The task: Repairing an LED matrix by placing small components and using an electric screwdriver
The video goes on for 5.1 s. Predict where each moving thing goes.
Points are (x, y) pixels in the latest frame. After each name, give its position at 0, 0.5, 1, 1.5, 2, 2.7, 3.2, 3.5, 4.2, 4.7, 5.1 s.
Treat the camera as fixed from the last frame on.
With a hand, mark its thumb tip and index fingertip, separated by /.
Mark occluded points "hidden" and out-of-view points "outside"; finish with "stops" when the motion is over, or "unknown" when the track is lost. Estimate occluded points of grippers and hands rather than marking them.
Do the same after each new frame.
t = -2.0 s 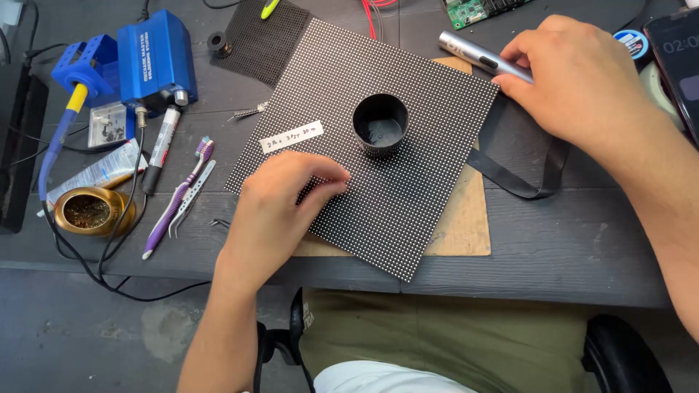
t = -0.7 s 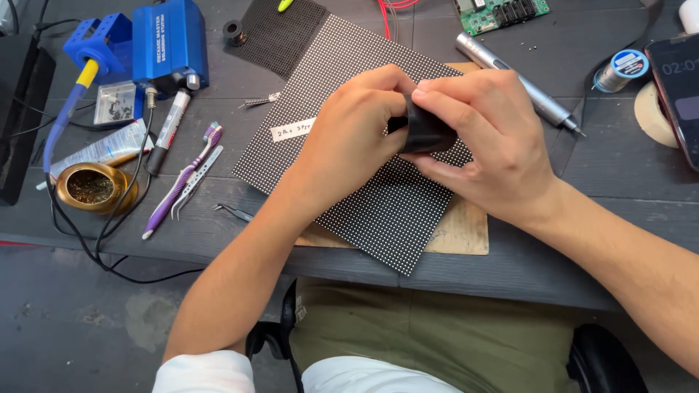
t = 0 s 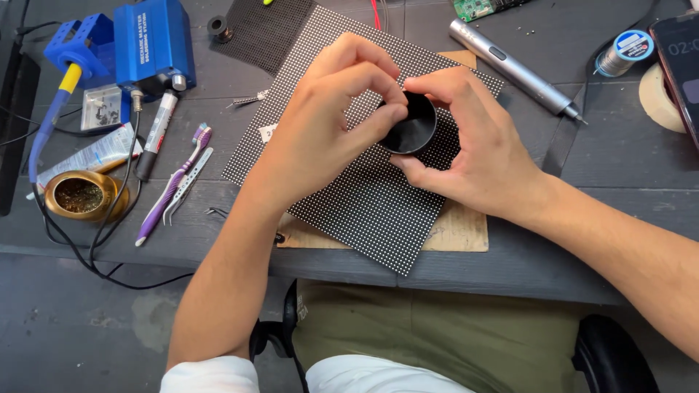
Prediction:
small black cup: (408, 123) (409, 127) (403, 124) (408, 118) (411, 115) (409, 118) (410, 118) (410, 119) (428, 116) (419, 111) (411, 119)
left hand: (400, 105)/(395, 113) (397, 124)/(387, 129) (383, 104)/(397, 106) (365, 171)/(357, 171) (368, 204)/(368, 204) (364, 199)/(375, 207) (360, 201)/(369, 206) (365, 157)/(372, 147) (418, 120)/(417, 127) (419, 90)/(419, 93) (385, 97)/(402, 98)
right hand: (398, 156)/(408, 86) (395, 139)/(399, 92) (392, 156)/(410, 96) (399, 150)/(414, 87) (401, 147)/(420, 82) (399, 148)/(418, 86) (402, 148)/(418, 85) (402, 147)/(418, 87) (413, 127)/(429, 76) (404, 146)/(427, 83) (401, 152)/(420, 94)

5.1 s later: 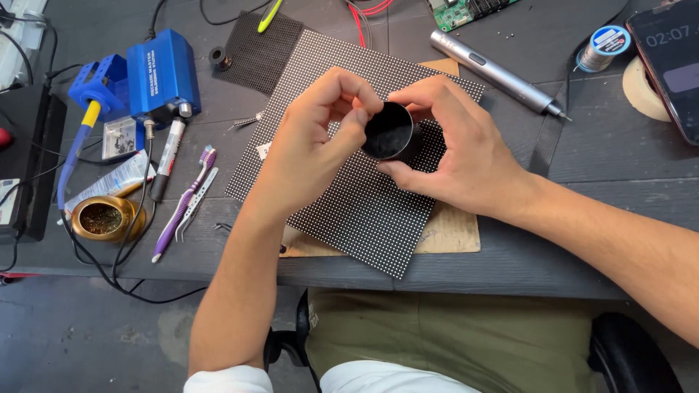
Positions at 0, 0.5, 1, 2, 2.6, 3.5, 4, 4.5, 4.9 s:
small black cup: (390, 131) (389, 125) (388, 124) (390, 126) (398, 140) (390, 145) (382, 157) (376, 154) (377, 159)
left hand: (358, 114)/(373, 114) (370, 199)/(381, 167) (381, 210)/(396, 197) (379, 209)/(402, 192) (392, 144)/(390, 129) (372, 127)/(362, 134) (350, 158)/(351, 151) (356, 146)/(365, 151) (343, 160)/(365, 157)
right hand: (382, 162)/(393, 108) (384, 156)/(396, 96) (385, 155)/(396, 99) (384, 159)/(395, 101) (389, 143)/(386, 110) (374, 177)/(382, 108) (372, 187)/(376, 127) (369, 185)/(373, 121) (369, 189)/(370, 125)

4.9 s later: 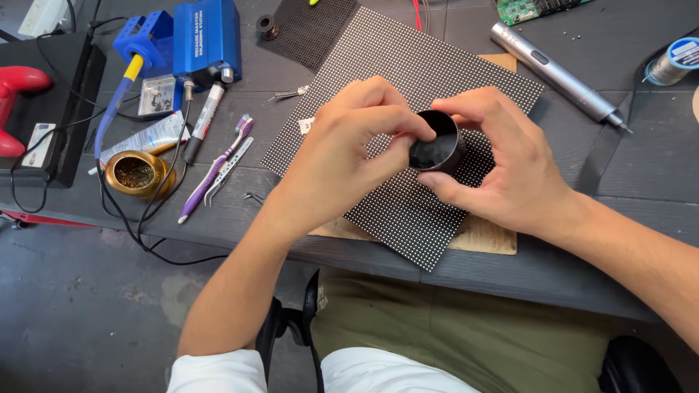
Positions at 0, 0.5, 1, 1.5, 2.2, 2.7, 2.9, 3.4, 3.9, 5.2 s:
small black cup: (437, 143) (439, 122) (439, 121) (437, 123) (436, 124) (439, 126) (440, 129) (460, 148) (451, 124) (439, 131)
left hand: (405, 139)/(429, 139) (338, 189)/(360, 150) (347, 194)/(350, 149) (346, 193)/(357, 147) (349, 190)/(353, 131) (346, 193)/(358, 136) (349, 165)/(358, 142) (430, 150)/(424, 148) (460, 111)/(455, 120) (407, 121)/(430, 119)
right hand: (422, 174)/(437, 106) (434, 152)/(448, 92) (431, 151)/(445, 90) (431, 152)/(445, 92) (428, 155)/(442, 95) (430, 157)/(444, 93) (429, 159)/(447, 96) (427, 159)/(457, 108) (430, 159)/(465, 89) (427, 165)/(449, 101)

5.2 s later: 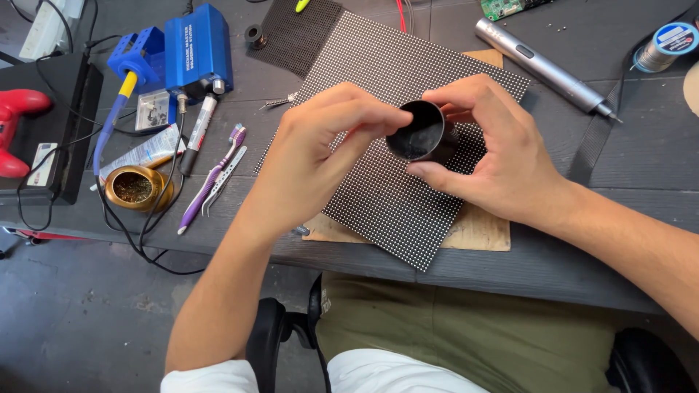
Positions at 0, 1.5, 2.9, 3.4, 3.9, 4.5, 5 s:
small black cup: (421, 132) (423, 122) (425, 144) (440, 135) (424, 139) (428, 125) (430, 119)
left hand: (385, 124)/(407, 121) (361, 209)/(366, 180) (413, 146)/(408, 128) (430, 136)/(426, 144) (420, 136)/(427, 137) (381, 168)/(380, 170) (375, 215)/(395, 188)
right hand: (412, 165)/(428, 102) (414, 151)/(425, 94) (406, 172)/(430, 111) (410, 159)/(442, 98) (412, 171)/(432, 105) (417, 156)/(436, 97) (416, 151)/(439, 90)

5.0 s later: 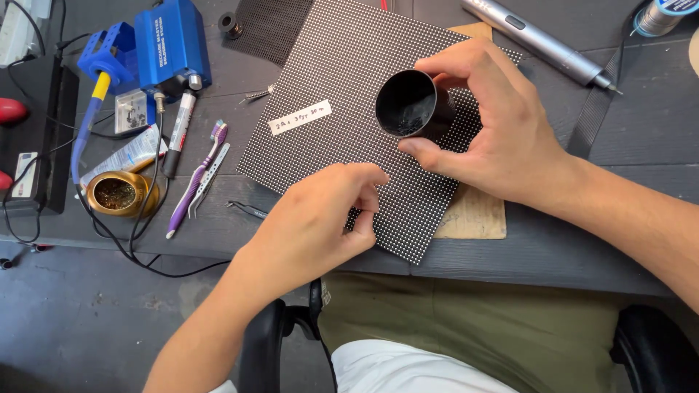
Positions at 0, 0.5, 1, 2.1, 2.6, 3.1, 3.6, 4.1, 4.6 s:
left hand: (361, 211)/(380, 181) (361, 209)/(388, 188) (356, 204)/(394, 184) (375, 208)/(375, 188) (373, 210)/(367, 205) (371, 209)/(375, 209) (375, 211)/(379, 208) (377, 217)/(376, 205) (347, 196)/(363, 191)

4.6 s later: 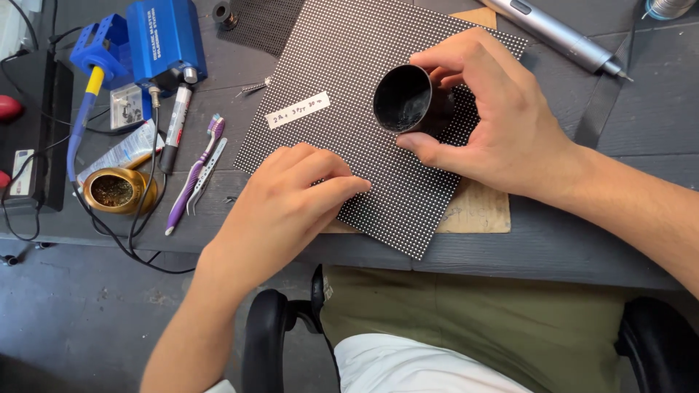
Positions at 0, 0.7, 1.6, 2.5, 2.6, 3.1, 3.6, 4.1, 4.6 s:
small black cup: (411, 100) (413, 103) (411, 103) (411, 103) (410, 103) (410, 104) (404, 116) (427, 119) (422, 97)
left hand: (346, 190)/(362, 186) (355, 186)/(343, 199) (341, 182)/(346, 193) (343, 200)/(350, 198) (341, 200)/(349, 198) (342, 200)/(350, 198) (335, 143)/(340, 129) (405, 120)/(401, 125) (427, 91)/(421, 101)
right hand: (401, 137)/(412, 69) (405, 139)/(416, 72) (400, 138)/(415, 73) (399, 139)/(414, 73) (399, 140)/(414, 74) (400, 143)/(412, 74) (396, 148)/(406, 79) (395, 133)/(415, 77) (406, 135)/(432, 53)

